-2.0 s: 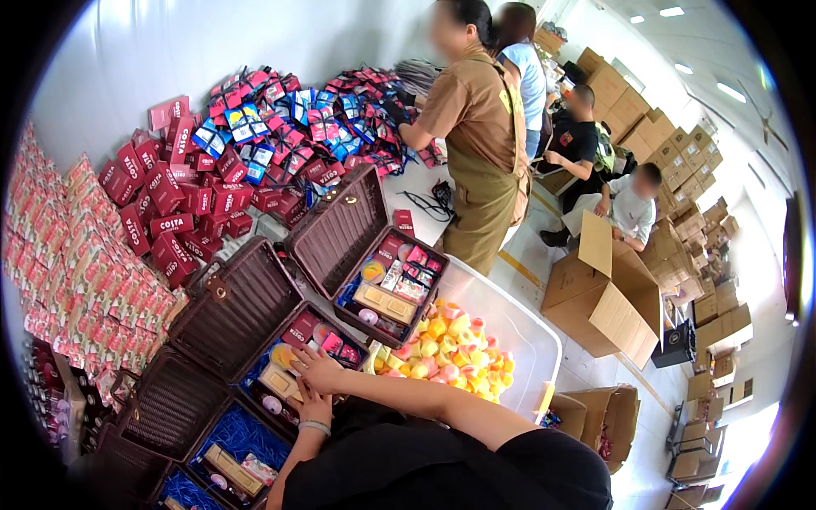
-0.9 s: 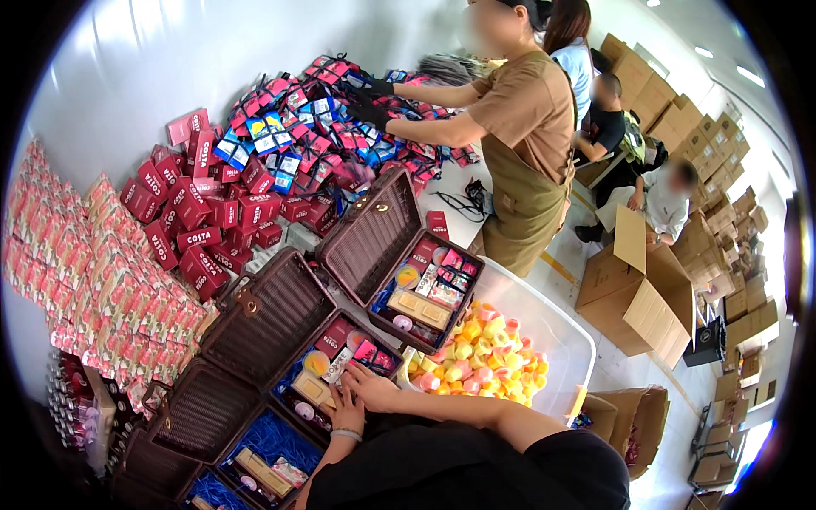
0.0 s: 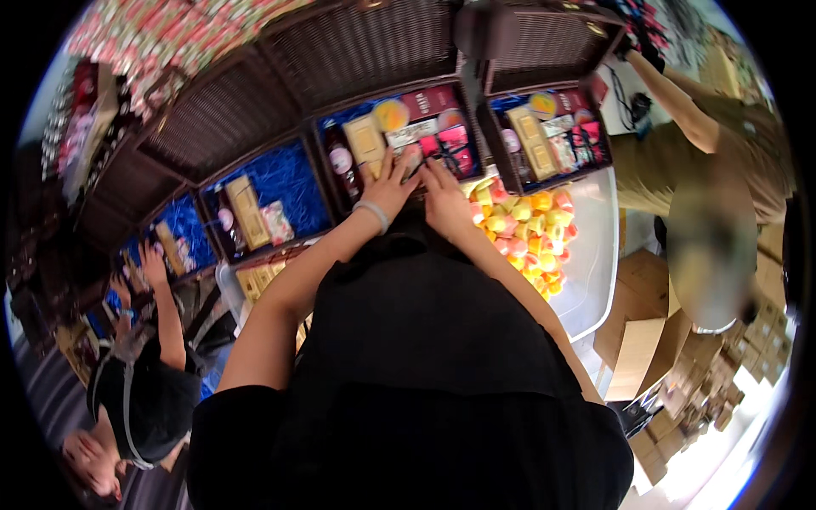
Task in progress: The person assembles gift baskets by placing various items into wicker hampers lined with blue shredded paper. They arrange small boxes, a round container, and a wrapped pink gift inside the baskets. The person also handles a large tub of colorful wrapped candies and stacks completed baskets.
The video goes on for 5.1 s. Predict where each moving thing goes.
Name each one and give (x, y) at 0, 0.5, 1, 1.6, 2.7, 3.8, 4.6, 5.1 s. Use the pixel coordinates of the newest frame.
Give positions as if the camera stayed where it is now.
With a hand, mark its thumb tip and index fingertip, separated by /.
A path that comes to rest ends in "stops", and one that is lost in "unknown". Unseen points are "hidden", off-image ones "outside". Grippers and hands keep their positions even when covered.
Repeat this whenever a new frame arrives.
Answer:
left hand: (403, 190)/(419, 170) (394, 174)/(388, 146) (366, 141)/(363, 116) (346, 139)/(347, 132) (330, 167)/(307, 148) (321, 170)/(294, 152) (311, 174)/(287, 155) (312, 174)/(292, 155)
right hand: (432, 193)/(424, 166) (423, 192)/(420, 165) (414, 197)/(412, 169) (382, 213)/(382, 185) (512, 182)/(542, 189) (609, 164)/(620, 153) (615, 152)/(627, 137) (609, 151)/(619, 137)

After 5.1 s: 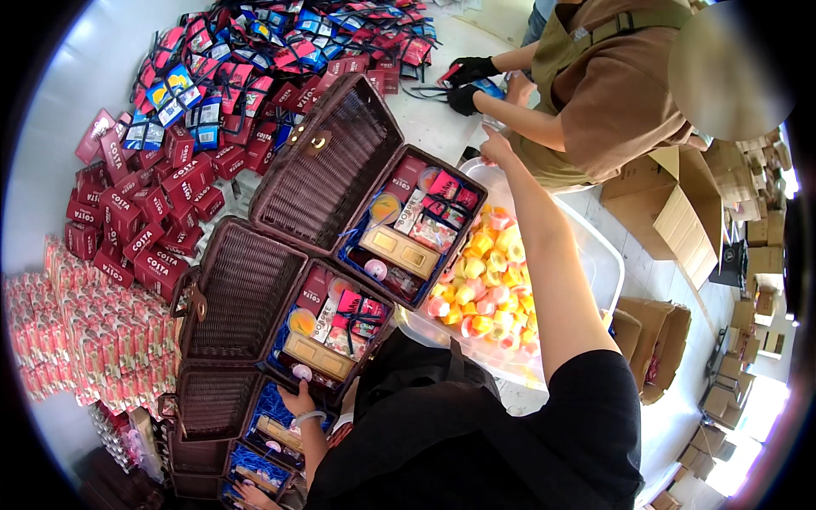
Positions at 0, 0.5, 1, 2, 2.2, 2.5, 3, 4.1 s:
pink gift pack with navy ribbon: hidden hidden hidden (436, 53) (443, 83) (394, 227) (389, 396) (353, 439)
left hand: (302, 381)/(280, 377) (306, 377)/(287, 373) (313, 380)/(293, 372) (318, 344)/(289, 322) (348, 203)/(330, 169) (357, 195)/(370, 183) (354, 392)/(348, 383) (344, 455)/(338, 451)
right hand: (485, 148)/(482, 124) (450, 175)/(456, 165) (458, 177)/(462, 169) (446, 68)/(449, 69) (459, 105)/(465, 106) (434, 220)/(427, 203) (398, 391)/(402, 347) (356, 431)/(344, 412)

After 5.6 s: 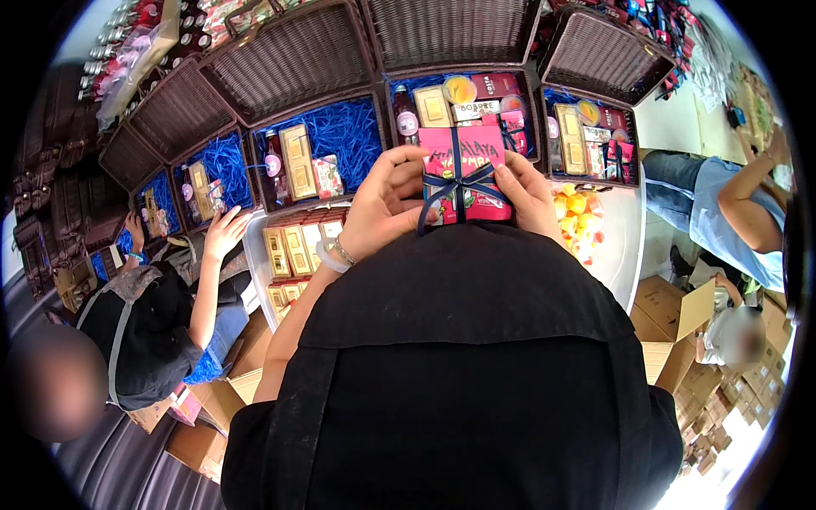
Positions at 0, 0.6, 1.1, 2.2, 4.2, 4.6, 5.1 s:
pink gift pack with navy ribbon: (464, 176) (437, 105) (401, 140) (451, 78) (308, 124) (320, 121) (356, 111)
left hand: (436, 215)/(425, 151) (435, 143)/(396, 77) (373, 117)/(373, 106) (435, 110)/(404, 65) (329, 138)/(309, 148) (339, 139)/(324, 138) (326, 119)/(320, 103)
right hand: (496, 169)/(485, 150) (459, 124)/(470, 76) (423, 146)/(413, 99) (460, 88)/(469, 59) (311, 109)/(302, 104) (328, 105)/(321, 100) (369, 116)/(364, 95)

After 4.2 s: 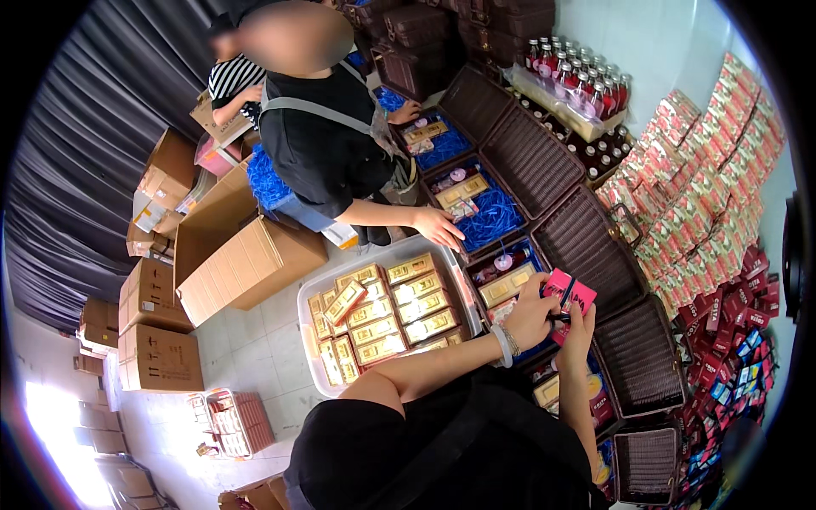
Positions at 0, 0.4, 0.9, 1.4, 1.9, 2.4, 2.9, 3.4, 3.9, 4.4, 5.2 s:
brown wicker hamper: (599, 376) (599, 376) (599, 376) (599, 376) (599, 376) (599, 376) (599, 376) (599, 376) (599, 376) (599, 376) (623, 402)
pink gift pack with navy ribbon: (565, 303) (568, 311) (578, 334) (630, 441) (640, 427) (645, 436) (643, 441) (637, 466) (619, 463) (589, 451) outside
left hand: (557, 321)/(550, 311) (560, 330)/(561, 321) (573, 318)/(579, 307) (633, 439)/(639, 435) (639, 430)/(647, 426) (638, 434)/(651, 421) (634, 435)/(644, 437) (623, 464)/(629, 462) (628, 455)/(633, 451) (633, 419)/(644, 412) (688, 459)/(692, 452)
right hand: (576, 303)/(576, 293) (577, 312)/(578, 304) (576, 344)/(587, 333) (617, 453)/(623, 450) (628, 439)/(636, 436) (635, 448)/(641, 447) (639, 456)/(638, 447) (631, 487)/(633, 470) (622, 476)/(619, 458) (579, 463)/(592, 454) outside

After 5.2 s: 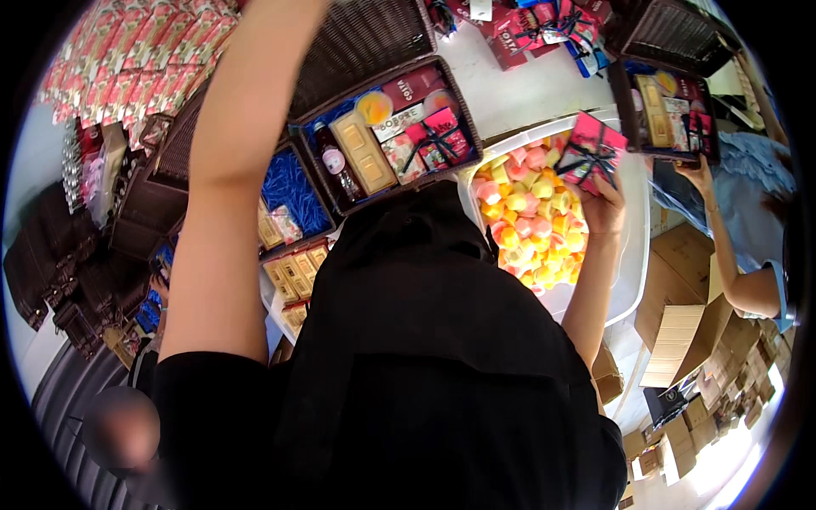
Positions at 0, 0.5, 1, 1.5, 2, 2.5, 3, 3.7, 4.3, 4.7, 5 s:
brown wicker hamper: (367, 96) (380, 91) (369, 96) (419, 106) (498, 89) stops
brown wicker hamper: (270, 172) (270, 172) (270, 172) (270, 172) (270, 172) (296, 148) (349, 126) (343, 130) stops
pink gift pack with navy ribbon: (590, 153) (499, 122) (456, 121) (511, 136) (621, 134) (379, 178) (393, 171) (419, 167) (425, 171) (396, 179) (396, 179)
slim white BOBORE box: hidden hidden hidden hidden hidden hidden hidden hidden hidden outside (345, 128)
left hand: outside (335, 160)/(314, 170) (335, 161)/(309, 145) (368, 168)/(353, 157) (316, 156)/(293, 136) (272, 203)/(251, 196) (347, 162)/(329, 137) (425, 172)/(417, 154) (423, 183)/(419, 156) (398, 154)/(394, 121) (317, 149)/(317, 103)
right hand: (598, 177)/(596, 148) (515, 136)/(516, 113) (470, 130)/(475, 115) (520, 153)/(530, 135) (625, 156)/(630, 136) (405, 188)/(401, 165) (413, 188)/(413, 163) (465, 177)/(466, 157) outside outside (406, 136)/(363, 137)

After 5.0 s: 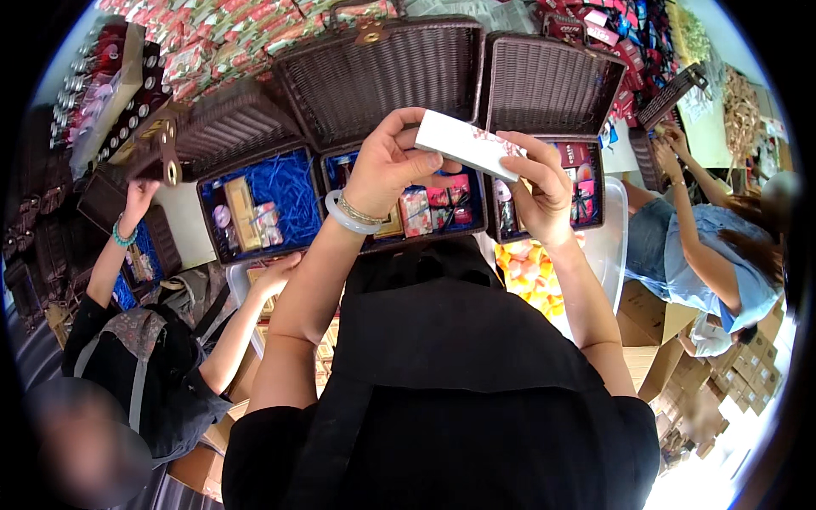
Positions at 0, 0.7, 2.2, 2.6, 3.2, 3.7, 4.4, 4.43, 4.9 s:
slim white BOBORE box: (469, 145) (434, 152) (413, 175) (423, 175) (419, 180) (427, 179) (417, 180) stops
left hand: (437, 155)/(431, 112) (384, 174)/(371, 159) (408, 219)/(403, 194) (414, 184)/(413, 166) (407, 188)/(409, 176) (403, 181)/(406, 177) (384, 194)/(394, 176) (386, 192)/(396, 175) (451, 248)/(458, 209)
right hand: (515, 169)/(504, 160) (447, 164)/(442, 140) (423, 181)/(419, 170) (428, 173)/(416, 164) (440, 186)/(434, 179) (449, 198)/(450, 186) (496, 247)/(502, 235) (496, 243)/(503, 231) (528, 254)/(510, 245)

